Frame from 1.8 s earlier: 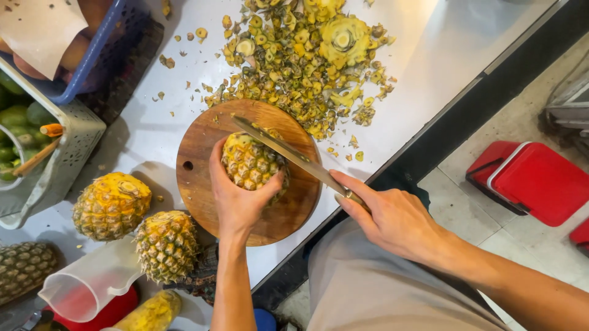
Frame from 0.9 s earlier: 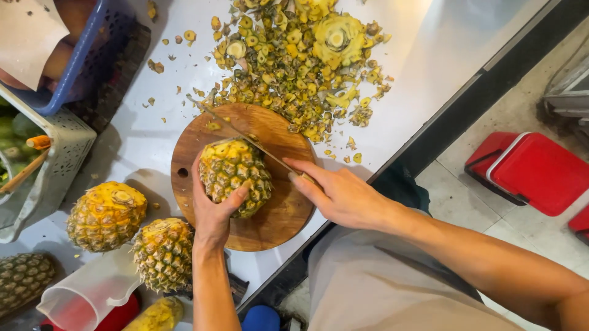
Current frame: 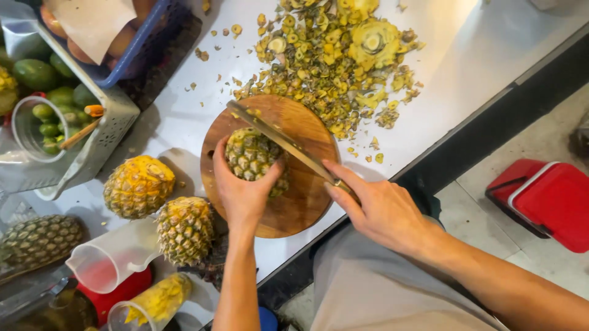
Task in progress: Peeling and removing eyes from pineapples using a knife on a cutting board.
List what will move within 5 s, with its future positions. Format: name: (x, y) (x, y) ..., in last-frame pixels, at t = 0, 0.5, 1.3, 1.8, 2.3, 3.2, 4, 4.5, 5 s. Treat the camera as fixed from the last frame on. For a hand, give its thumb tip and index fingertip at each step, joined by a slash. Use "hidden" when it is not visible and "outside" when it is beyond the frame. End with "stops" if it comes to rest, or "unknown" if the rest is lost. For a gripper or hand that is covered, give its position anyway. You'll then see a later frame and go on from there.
long kitchen knife: (291, 148) (281, 134) (318, 146) (335, 147) (288, 164) (346, 126) (322, 119) (326, 115) (330, 112)
larger green-yellow pineapple with trimmed ends: (255, 159) (260, 158) (234, 169) (259, 166) (149, 221) (161, 92) stops
smaller green-yellow crownless pineapple: (185, 231) (185, 231) (185, 231) (185, 231) (185, 231) (185, 231) (188, 217) (185, 206) (281, 138)
left hand: (279, 164)/(223, 136) (290, 160)/(233, 135) (231, 171)/(195, 135) (277, 164)/(228, 139) (115, 244)/(119, 213) (165, 78)/(119, 96) (219, 227)/(153, 223) (212, 218)/(159, 204) (279, 146)/(289, 104)
right hand: (333, 192)/(325, 167) (323, 177)/(314, 156) (335, 176)/(331, 163) (347, 181)/(340, 159) (323, 171)/(317, 164) (371, 163)/(364, 145) (356, 133)/(342, 129) unknown

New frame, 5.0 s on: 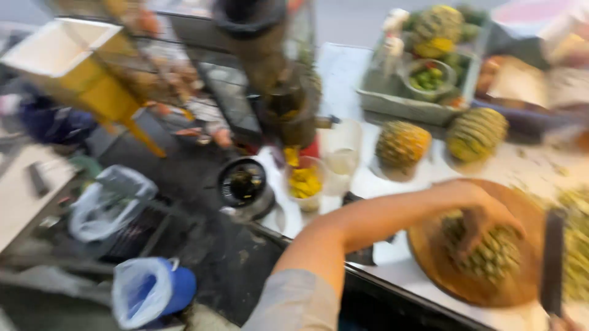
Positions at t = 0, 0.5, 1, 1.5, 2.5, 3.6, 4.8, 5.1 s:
long kitchen knife: (552, 285) outside outside (581, 305) (562, 282) (552, 275) (559, 301) (560, 313)
smaller green-yellow crownless pineapple: (481, 246) (535, 248) (543, 274) (541, 271) (552, 274) (523, 258) (559, 268) (552, 266)
left hand: (467, 246)/(522, 242) (554, 242)/(502, 184) (568, 294)/(520, 214) (544, 300)/(519, 233) (541, 302)/(534, 239) (526, 280)/(510, 230) (541, 298)/(548, 235) (534, 295)/(539, 232)
right hand: (530, 304)/(524, 291) outside outside outside outside/(573, 327) (575, 323)/(545, 304) outside outside

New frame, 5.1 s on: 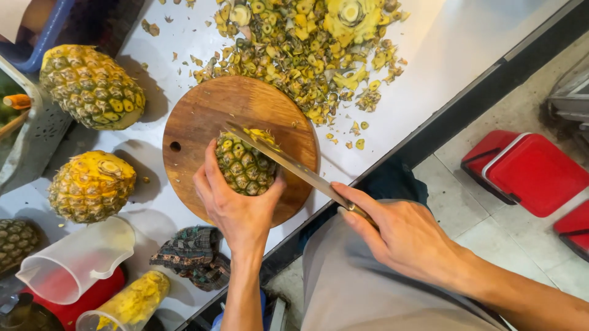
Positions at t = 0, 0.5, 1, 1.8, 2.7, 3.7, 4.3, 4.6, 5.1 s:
long kitchen knife: (299, 171) (292, 166) (259, 144) (292, 156) (281, 159) (276, 142) (256, 133) (255, 132) (288, 154)
smaller green-yellow crownless pineapple: (248, 163) (236, 164) (225, 172) (247, 151) (230, 162) (228, 164) (248, 158) (248, 162) (239, 165)
left hand: (279, 178)/(212, 141) (266, 178)/(206, 140) (250, 189)/(201, 136) (278, 160)/(212, 128) (261, 167)/(204, 130) (260, 162)/(192, 131) (278, 168)/(212, 135) (283, 171)/(214, 132) (269, 175)/(208, 131)
right hand: (350, 220)/(341, 187) (339, 207)/(329, 181) (296, 174)/(284, 162) (344, 211)/(336, 175) (336, 203)/(321, 178) (325, 190)/(315, 159) (307, 182)/(302, 149) (307, 175)/(296, 151) (334, 196)/(320, 174)

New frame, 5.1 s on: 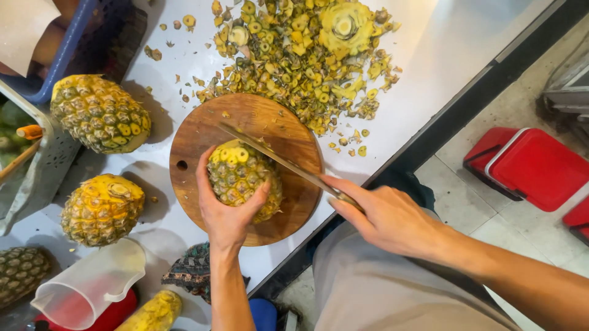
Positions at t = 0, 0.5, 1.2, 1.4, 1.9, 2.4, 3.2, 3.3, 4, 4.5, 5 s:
long kitchen knife: (291, 165) (279, 157) (283, 174) (288, 173) (272, 160) (299, 158) (304, 175) (299, 171) (311, 186) (296, 182) (275, 171)
smaller green-yellow crownless pineapple: (244, 178) (240, 181) (243, 175) (244, 173) (239, 185) (219, 227) (261, 178) (262, 176) (253, 186) (247, 189) (231, 193)
left hand: (273, 187)/(213, 147) (264, 197)/(216, 144) (273, 180)/(207, 149) (270, 182)/(209, 151) (272, 190)/(203, 162) (243, 253)/(199, 194) (290, 172)/(224, 158) (291, 171)/(226, 159) (271, 185)/(221, 165) (269, 184)/(216, 164) (234, 187)/(203, 158)
right hand: (339, 204)/(324, 182) (315, 184)/(305, 175) (337, 217)/(323, 185) (338, 218)/(330, 183) (308, 185)/(298, 170) (334, 196)/(323, 167) (356, 223)/(346, 188) (351, 217)/(339, 184) (367, 229)/(351, 198) (348, 221)/(331, 198) (303, 192)/(295, 183)

